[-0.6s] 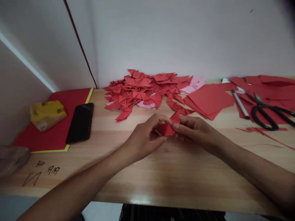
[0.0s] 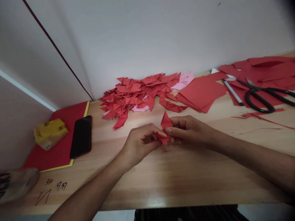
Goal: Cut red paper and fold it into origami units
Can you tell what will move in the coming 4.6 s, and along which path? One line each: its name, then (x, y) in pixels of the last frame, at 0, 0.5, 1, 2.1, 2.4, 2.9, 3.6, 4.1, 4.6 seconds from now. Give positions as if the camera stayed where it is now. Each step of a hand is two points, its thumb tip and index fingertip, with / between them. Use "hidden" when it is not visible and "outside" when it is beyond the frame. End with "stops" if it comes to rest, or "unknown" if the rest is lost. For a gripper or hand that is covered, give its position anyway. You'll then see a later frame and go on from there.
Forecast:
red paper origami unit: (164, 129) (162, 127) (161, 125) (163, 127) (162, 128) (160, 126) (159, 125) stops
left hand: (164, 143)/(165, 139) (170, 140)/(168, 138) (165, 133)/(160, 135) (167, 139)/(168, 138) (170, 140)/(170, 142) (169, 136)/(169, 138) (165, 132)/(162, 134) (166, 130)/(161, 133) (166, 130)/(158, 132)

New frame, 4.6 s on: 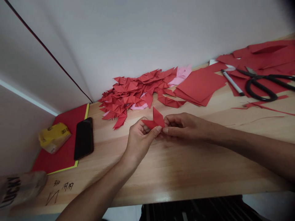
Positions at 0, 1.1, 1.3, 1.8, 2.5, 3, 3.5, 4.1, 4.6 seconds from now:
left hand: (164, 127)/(157, 128) (162, 126)/(156, 128) (161, 126)/(154, 127) (158, 123)/(153, 122) (160, 125)/(158, 125) (163, 129)/(158, 129) (165, 129)/(160, 130) (161, 124)/(157, 124) (161, 124)/(158, 125)
right hand: (163, 135)/(168, 134) (161, 131)/(164, 134) (161, 130)/(165, 133) (162, 130)/(165, 134) (161, 129)/(163, 134) (161, 129)/(163, 138) (161, 128)/(163, 137) (161, 130)/(165, 133) (163, 129)/(169, 130)

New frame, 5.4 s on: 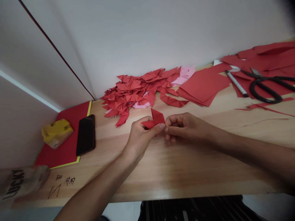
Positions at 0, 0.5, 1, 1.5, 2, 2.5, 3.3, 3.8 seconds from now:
left hand: (166, 125)/(159, 129) (163, 124)/(158, 128) (164, 125)/(159, 129) (165, 125)/(159, 127) (170, 118)/(156, 119) (175, 123)/(165, 121) (176, 122)/(163, 132) (143, 106)/(154, 110)
right hand: (163, 133)/(169, 135) (164, 134)/(168, 135) (164, 134)/(167, 138) (162, 129)/(169, 136) (162, 131)/(166, 135) (165, 128)/(166, 133) (162, 137)/(160, 140) (163, 130)/(163, 136)

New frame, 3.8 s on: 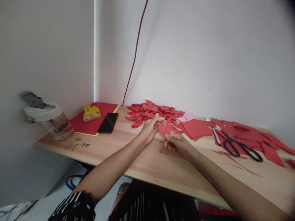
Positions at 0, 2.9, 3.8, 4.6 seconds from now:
red paper origami unit: (165, 128) (172, 135) stops
left hand: (161, 116)/(164, 123) (168, 139)/(171, 131) (165, 137)/(169, 129) (166, 138)/(169, 128)

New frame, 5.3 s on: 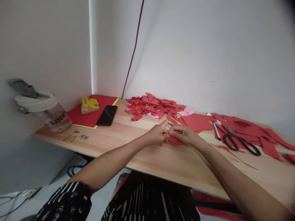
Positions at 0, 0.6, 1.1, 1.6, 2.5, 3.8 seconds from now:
red paper origami unit: (174, 138) (175, 135) (174, 131) (173, 129) (172, 128) (175, 132)
left hand: (167, 137)/(174, 127) (169, 135)/(173, 126) (168, 132)/(173, 123) (168, 129)/(169, 121) (169, 130)/(169, 122) (171, 134)/(172, 125)
right hand: (169, 132)/(170, 138) (171, 129)/(170, 136) (170, 133)/(170, 137) (171, 126)/(172, 135) (171, 131)/(174, 138) (171, 130)/(170, 138)

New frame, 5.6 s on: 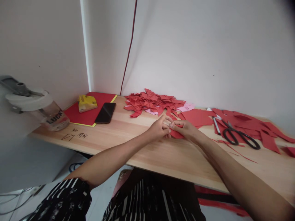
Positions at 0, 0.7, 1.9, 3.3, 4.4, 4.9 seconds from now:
red paper origami unit: (175, 131) (172, 123) (170, 120) stops
left hand: (171, 132)/(171, 123) (169, 126)/(167, 120) (168, 126)/(170, 123) (169, 122)/(163, 124) (170, 128)/(165, 126) (169, 126)/(164, 125)
right hand: (169, 126)/(171, 132) (168, 127)/(173, 133) (172, 120)/(177, 125) (171, 124)/(169, 124) (170, 125)/(171, 126) (169, 124)/(172, 126)

